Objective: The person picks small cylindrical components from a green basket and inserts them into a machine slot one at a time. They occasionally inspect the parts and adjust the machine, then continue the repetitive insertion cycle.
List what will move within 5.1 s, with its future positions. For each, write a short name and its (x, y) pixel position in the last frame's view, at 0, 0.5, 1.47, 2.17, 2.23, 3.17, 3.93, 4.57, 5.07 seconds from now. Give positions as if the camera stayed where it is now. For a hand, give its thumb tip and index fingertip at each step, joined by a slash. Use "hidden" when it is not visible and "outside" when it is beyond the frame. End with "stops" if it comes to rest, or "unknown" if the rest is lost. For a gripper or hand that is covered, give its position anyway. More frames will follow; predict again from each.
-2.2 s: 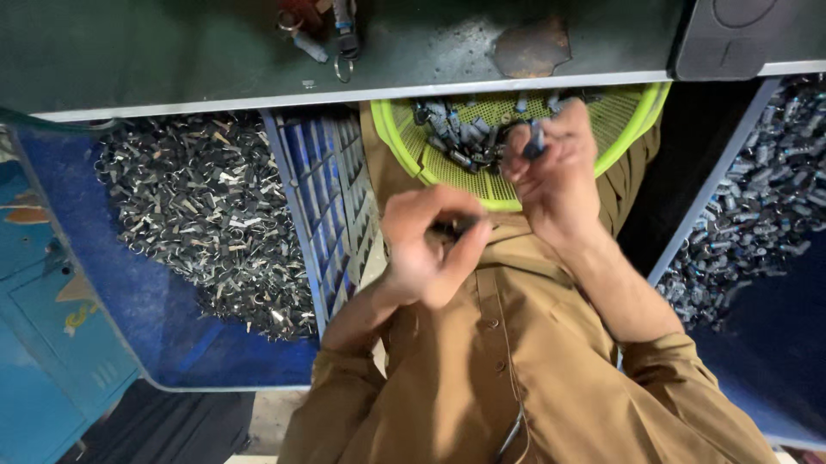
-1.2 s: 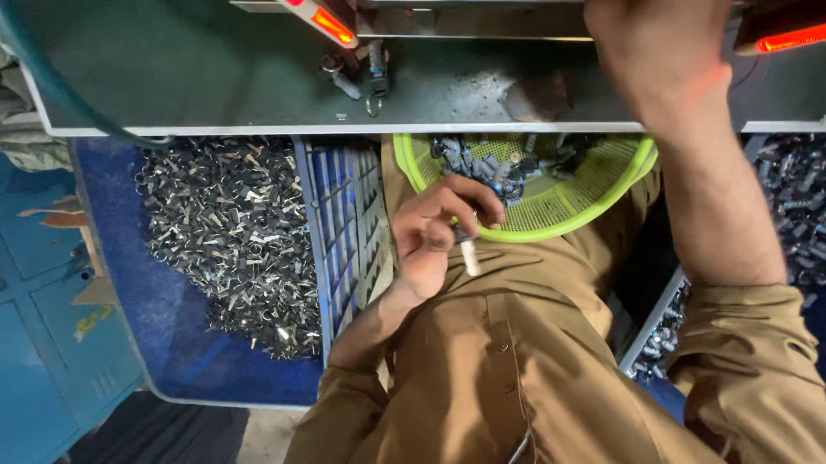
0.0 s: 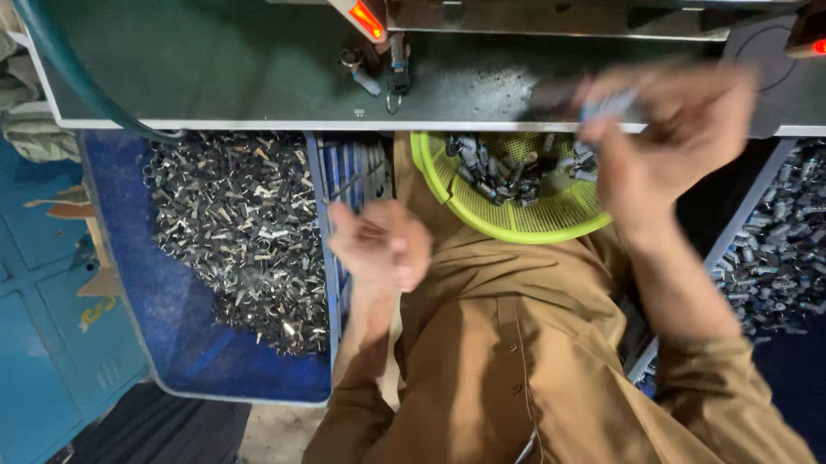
black-headed key: hidden hidden hidden (513, 220) hidden hidden (486, 214) hidden hidden
grey lock cylinder with blue ring: hidden hidden (521, 222) (553, 208) (553, 202) hidden hidden hidden hidden
left hand: (329, 212)/(389, 255) (499, 204)/(493, 192) (531, 238)/(526, 214) (527, 223)/(539, 210) (530, 229)/(539, 213) (449, 215)/(466, 222) (491, 209)/(494, 196) (495, 201)/(493, 172) (475, 148)/(480, 143)
right hand: (611, 100)/(656, 100) (640, 103)/(639, 102) (545, 222)/(560, 209) (552, 210)/(575, 195) (545, 204)/(581, 192) unknown

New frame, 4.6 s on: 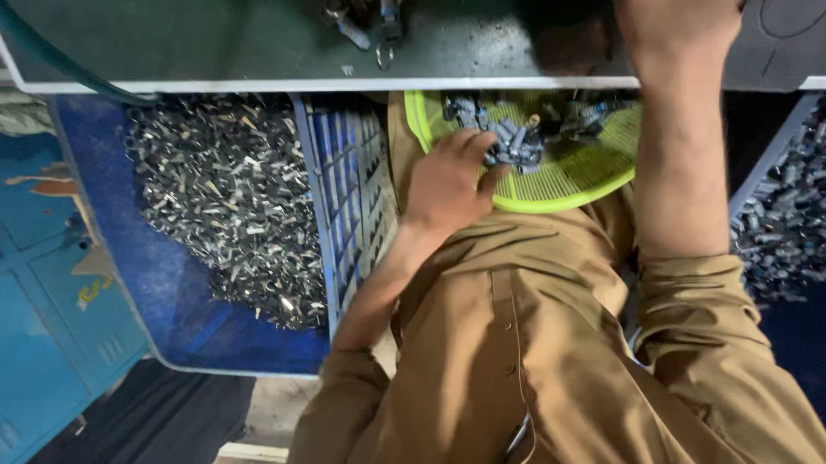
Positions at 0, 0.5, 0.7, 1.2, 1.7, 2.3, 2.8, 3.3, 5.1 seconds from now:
black-headed key: hidden hidden hidden (511, 168) (504, 178) (508, 179) (497, 174) (487, 169) hidden
grey lock cylinder with blue ring: hidden hidden hidden (550, 161) (549, 169) (552, 170) (666, 140) hidden hidden
left hand: (494, 165)/(492, 134) (472, 110)/(478, 105) (496, 168)/(492, 152) (536, 166)/(530, 145) (536, 176)/(527, 165) (521, 171)/(520, 164) (493, 163)/(497, 157) (506, 169)/(496, 160) (540, 85)/(535, 67)

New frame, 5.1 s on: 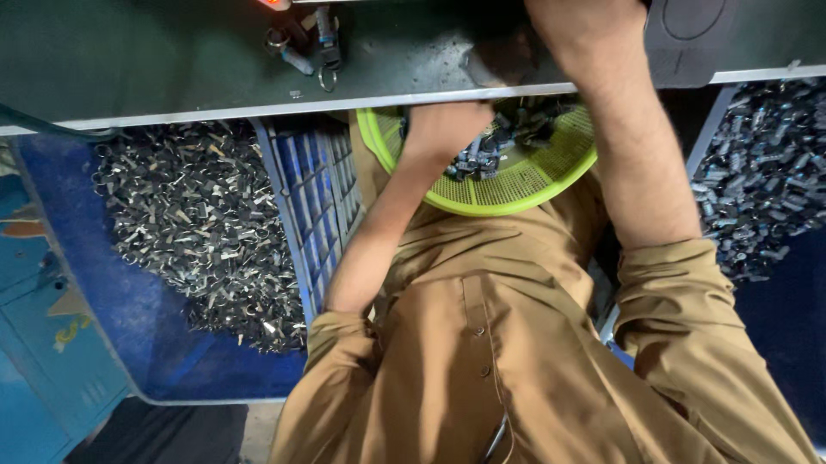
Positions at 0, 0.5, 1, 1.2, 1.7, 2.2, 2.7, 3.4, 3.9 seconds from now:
black-headed key: hidden hidden hidden hidden hidden (476, 166) (466, 213) (443, 207) (429, 203)
grey lock cylinder with blue ring: hidden hidden hidden hidden hidden (515, 161) (540, 149) hidden hidden
left hand: (492, 94)/(486, 78) (502, 189)/(517, 157) (443, 121)/(447, 112) (436, 131)/(443, 102) (497, 167)/(511, 128) (504, 167)/(497, 153) (500, 194)/(493, 183) (444, 201)/(452, 212) (459, 192)/(457, 196)

